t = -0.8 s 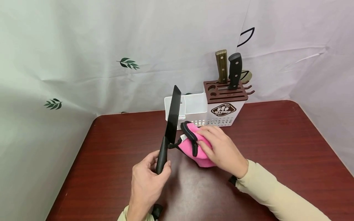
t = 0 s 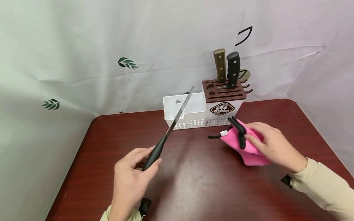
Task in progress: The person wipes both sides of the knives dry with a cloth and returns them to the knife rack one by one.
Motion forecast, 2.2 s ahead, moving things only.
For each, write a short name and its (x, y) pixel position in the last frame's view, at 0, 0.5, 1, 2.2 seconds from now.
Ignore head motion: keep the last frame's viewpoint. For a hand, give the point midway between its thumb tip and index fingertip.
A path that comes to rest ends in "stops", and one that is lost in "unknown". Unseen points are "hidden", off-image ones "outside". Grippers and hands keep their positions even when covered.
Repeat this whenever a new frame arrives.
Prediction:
black kitchen knife: (169, 131) (170, 121) (171, 112) (198, 77)
pink cloth with black trim: (247, 143) (275, 125) (283, 118) (271, 112)
left hand: (156, 155) (145, 144) (145, 123) (181, 67)
right hand: (242, 133) (276, 117) (286, 108) (268, 104)

